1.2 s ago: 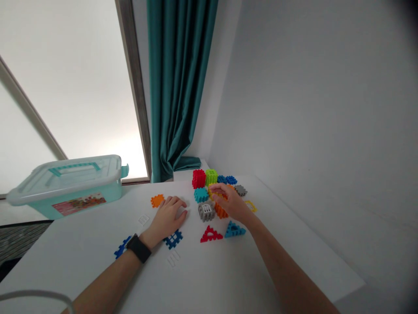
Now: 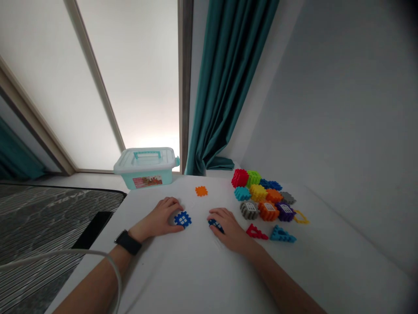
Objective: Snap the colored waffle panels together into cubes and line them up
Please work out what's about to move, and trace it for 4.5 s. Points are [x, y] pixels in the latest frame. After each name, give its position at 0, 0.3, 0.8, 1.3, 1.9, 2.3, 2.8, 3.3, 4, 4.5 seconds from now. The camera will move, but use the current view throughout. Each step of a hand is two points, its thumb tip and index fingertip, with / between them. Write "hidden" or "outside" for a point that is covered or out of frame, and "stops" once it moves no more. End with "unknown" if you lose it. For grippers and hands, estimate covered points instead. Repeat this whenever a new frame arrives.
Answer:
bright blue window waffle panel: [182, 220] [185, 220] [192, 216] [202, 221] [204, 217] [204, 217] [201, 219] stops
left hand: [181, 229]/[184, 213] [183, 230]/[190, 214] [188, 224]/[195, 208] [196, 230]/[204, 215] [193, 223]/[196, 219] [193, 222]/[196, 222] [194, 218]/[194, 219] [193, 216]/[194, 217] [196, 230]/[197, 215] [197, 233]/[197, 218]
right hand: [213, 227]/[207, 223] [213, 227]/[208, 223] [211, 230]/[206, 217] [208, 231]/[204, 213] [209, 228]/[208, 212] [209, 229]/[208, 214] [212, 223]/[210, 223] [208, 231]/[205, 214] stops

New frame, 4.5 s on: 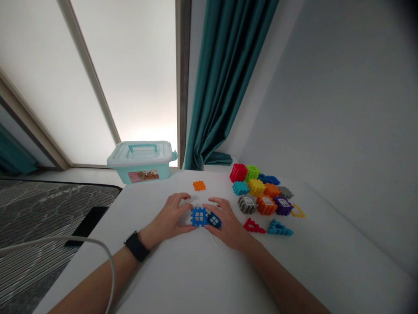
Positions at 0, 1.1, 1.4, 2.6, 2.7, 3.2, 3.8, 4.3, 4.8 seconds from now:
bright blue window waffle panel: [199, 216] [198, 213] [200, 217] [201, 215] [201, 215] [201, 215] [202, 210] [209, 207] [231, 201]
left hand: [194, 227]/[194, 212] [189, 211]/[191, 211] [190, 213]/[193, 213] [196, 225]/[197, 209] [196, 225]/[197, 209] [196, 225]/[198, 209] [198, 221]/[199, 205] [204, 217]/[206, 200] [224, 211]/[225, 195]
right hand: [207, 225]/[203, 207] [208, 222]/[206, 212] [206, 227]/[203, 207] [207, 225]/[205, 207] [207, 224]/[205, 207] [206, 224]/[205, 205] [209, 220]/[205, 207] [215, 216]/[211, 203] [232, 210]/[232, 196]

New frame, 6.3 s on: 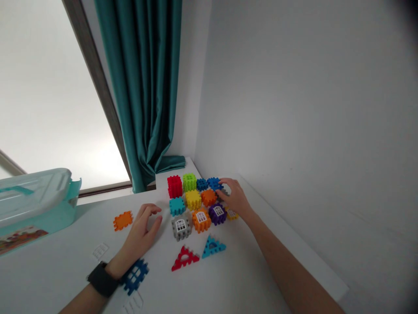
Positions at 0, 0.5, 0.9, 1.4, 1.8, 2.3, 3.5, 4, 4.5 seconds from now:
bright blue window waffle panel: [219, 188] [214, 180] [214, 180] stops
left hand: [159, 217]/[161, 214] [161, 218]/[163, 212] [162, 219]/[164, 213] [162, 219]/[164, 213] [162, 219]/[163, 213] [162, 219]/[163, 213] [158, 222]/[161, 221] [117, 242]/[122, 242] [89, 267]/[97, 261]
right hand: [218, 190]/[218, 185] [217, 184]/[216, 180] [216, 185]/[215, 181] [215, 185]/[215, 182] [215, 186]/[215, 182] [215, 185]/[215, 181] [210, 194]/[204, 190] [179, 208]/[173, 205] [134, 244]/[124, 244]

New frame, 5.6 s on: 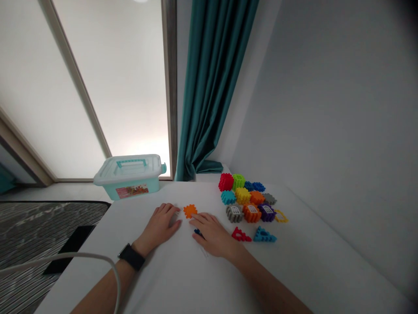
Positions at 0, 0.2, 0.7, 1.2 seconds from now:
solid orange waffle panel: [190, 211] [188, 215] [186, 217] [193, 224]
left hand: [178, 221]/[181, 213] [180, 225]/[182, 211] [180, 225]/[182, 216] [185, 231]/[190, 219]
right hand: [195, 235]/[188, 225] [194, 238]/[185, 230] [197, 239]/[186, 232] [201, 235]/[196, 214]

